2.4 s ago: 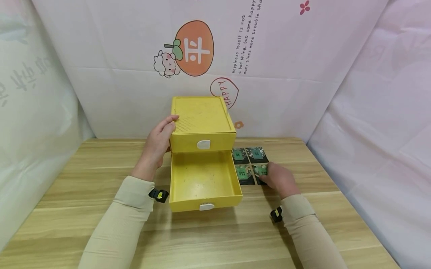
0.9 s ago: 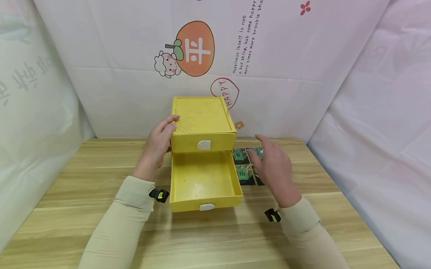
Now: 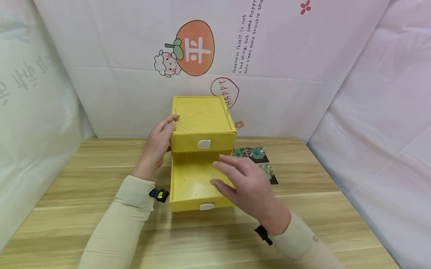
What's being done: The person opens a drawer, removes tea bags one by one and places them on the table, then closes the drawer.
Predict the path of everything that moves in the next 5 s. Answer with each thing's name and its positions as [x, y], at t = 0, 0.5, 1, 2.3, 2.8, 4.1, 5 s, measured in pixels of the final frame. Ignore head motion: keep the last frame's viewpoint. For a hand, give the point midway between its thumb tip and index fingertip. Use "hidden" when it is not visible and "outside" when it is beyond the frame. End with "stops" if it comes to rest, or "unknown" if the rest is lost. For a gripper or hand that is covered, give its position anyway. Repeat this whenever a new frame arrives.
yellow drawer with white handle: [203, 184] [203, 184] [203, 184] [205, 184] [204, 182] [203, 169] [202, 165]
right hand: [217, 174] [202, 200] [201, 202] [209, 206] [208, 201] [205, 176] [205, 169]

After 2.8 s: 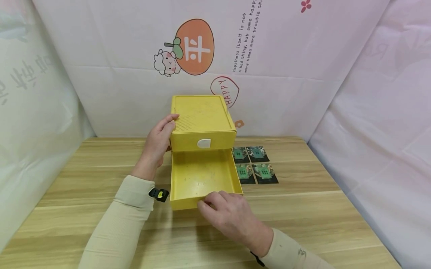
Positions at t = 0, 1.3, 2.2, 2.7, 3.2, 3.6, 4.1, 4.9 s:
yellow drawer with white handle: [205, 182] [203, 169] [202, 165] [202, 164] [202, 163] [202, 161] stops
right hand: [209, 202] [205, 176] [205, 169] [205, 168] [205, 167] [204, 164] [204, 161] [205, 159]

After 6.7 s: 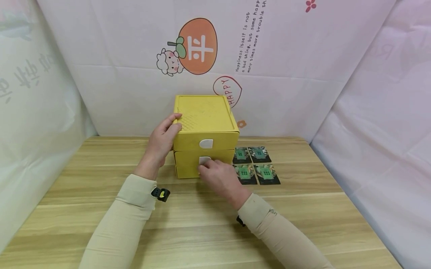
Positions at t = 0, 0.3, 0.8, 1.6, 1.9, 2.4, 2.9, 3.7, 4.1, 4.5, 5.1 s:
yellow drawer with white handle: [203, 172] [203, 172] [203, 171] [204, 172] [203, 173] [204, 174] [204, 176] [204, 179] [205, 181] [205, 183] [204, 186]
right hand: [205, 171] [207, 172] [208, 173] [209, 172] [209, 172] [208, 174] [207, 177] [210, 185] [210, 188] [208, 194] [212, 197]

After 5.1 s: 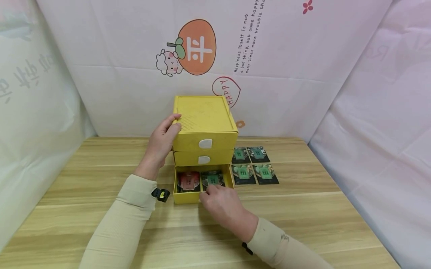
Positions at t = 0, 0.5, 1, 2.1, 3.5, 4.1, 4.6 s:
right hand: [211, 196] [210, 203] [213, 207] [212, 215] [211, 215] [208, 191] [209, 186]

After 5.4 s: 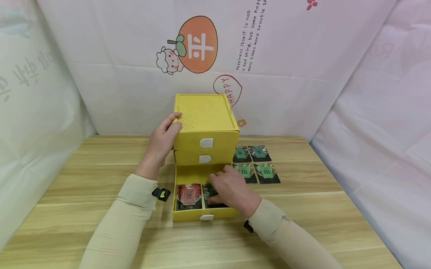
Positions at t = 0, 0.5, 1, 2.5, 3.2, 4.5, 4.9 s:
green and black tea bag: [215, 196] [215, 195] [215, 195] [217, 194] [218, 184] [243, 172] [252, 169]
right hand: [213, 192] [216, 196] [217, 197] [218, 191] [221, 179] [249, 164] [259, 159]

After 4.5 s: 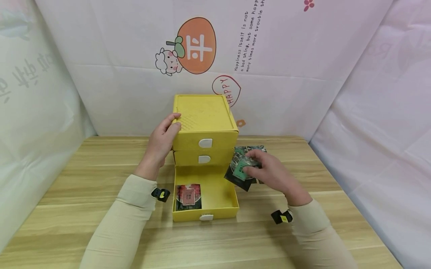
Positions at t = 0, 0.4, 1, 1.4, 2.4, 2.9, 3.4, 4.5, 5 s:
green and black tea bag: [242, 171] [251, 168] [254, 177] [251, 187] [251, 197] stops
right hand: [248, 163] [258, 158] [257, 166] [254, 174] [257, 186] [259, 189] [262, 192] stops

